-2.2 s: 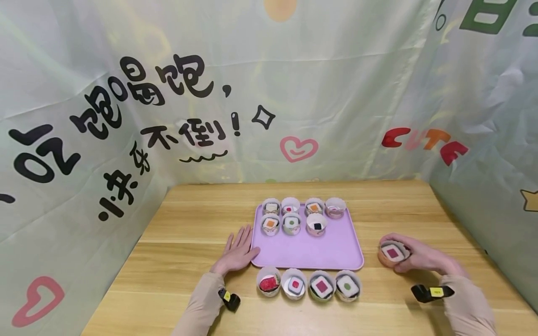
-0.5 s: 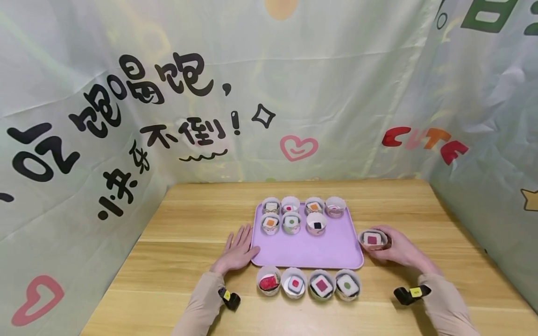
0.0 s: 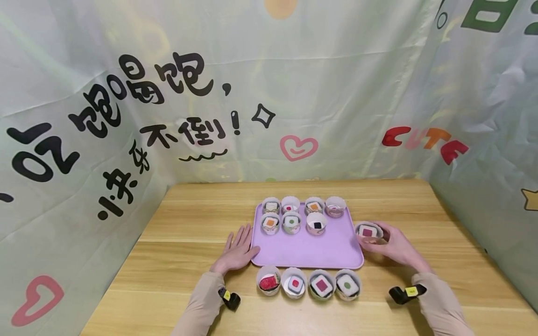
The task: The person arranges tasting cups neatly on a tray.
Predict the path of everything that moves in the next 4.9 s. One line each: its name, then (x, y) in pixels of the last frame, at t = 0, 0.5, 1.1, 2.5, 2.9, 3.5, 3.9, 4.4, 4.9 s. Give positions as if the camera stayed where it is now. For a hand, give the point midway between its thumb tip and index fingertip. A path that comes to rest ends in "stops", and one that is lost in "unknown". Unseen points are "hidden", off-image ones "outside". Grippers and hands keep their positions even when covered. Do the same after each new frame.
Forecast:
tasting cup with dark red square sushi: (368, 233) (361, 228) (351, 228) (343, 227) stops
right hand: (369, 236) (363, 232) (353, 231) (345, 228) stops

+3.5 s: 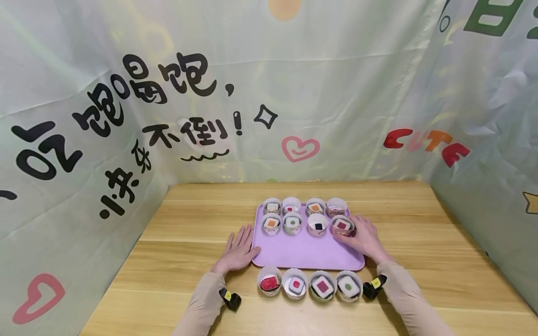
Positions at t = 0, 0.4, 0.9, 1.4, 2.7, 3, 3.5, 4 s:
right hand: (346, 227) (345, 226) (345, 226) (345, 226) (350, 229) (354, 230) (358, 234) (359, 236)

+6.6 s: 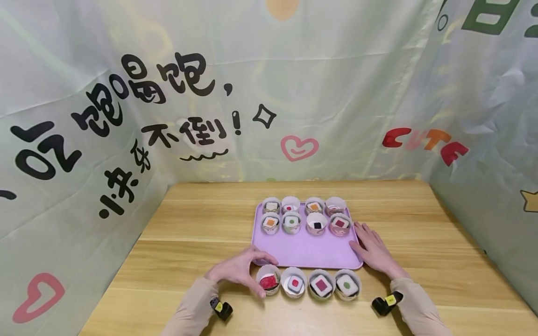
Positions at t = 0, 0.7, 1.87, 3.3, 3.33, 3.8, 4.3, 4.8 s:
tasting cup with red roe sushi: (268, 280) (268, 280) (264, 272) (263, 248) (263, 248) (264, 246) (266, 245) (267, 243)
left hand: (275, 283) (276, 289) (273, 277) (273, 250) (273, 249) (273, 248) stops

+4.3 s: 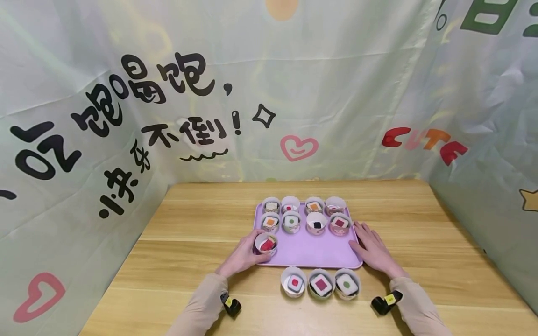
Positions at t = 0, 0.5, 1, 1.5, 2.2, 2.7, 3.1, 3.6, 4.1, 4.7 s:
left hand: (274, 246) (274, 244) (272, 242) (272, 241) (273, 241) (272, 241) (272, 242) (269, 239) (273, 237) (287, 263)

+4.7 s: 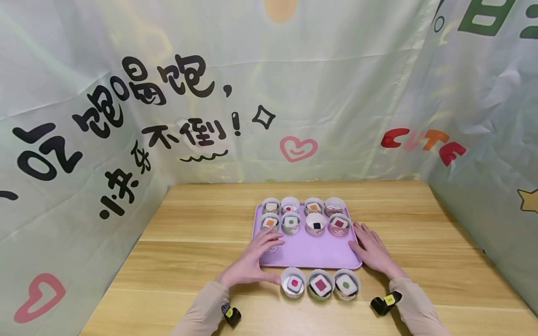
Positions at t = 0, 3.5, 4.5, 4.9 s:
tasting cup with small red-centered white sushi: (293, 283) (289, 270) (289, 252) (290, 247)
left hand: (286, 263) (298, 277) (299, 255) (299, 248)

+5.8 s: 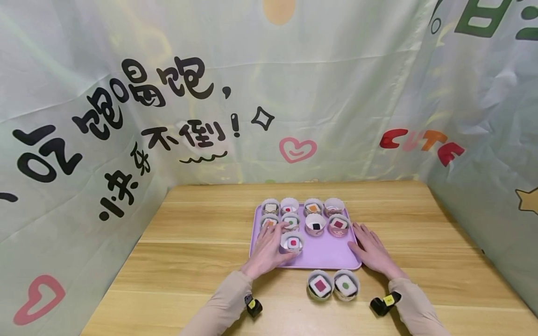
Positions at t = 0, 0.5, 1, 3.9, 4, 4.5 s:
left hand: (297, 241) (296, 240) (296, 240) (275, 222) (269, 220) (257, 224)

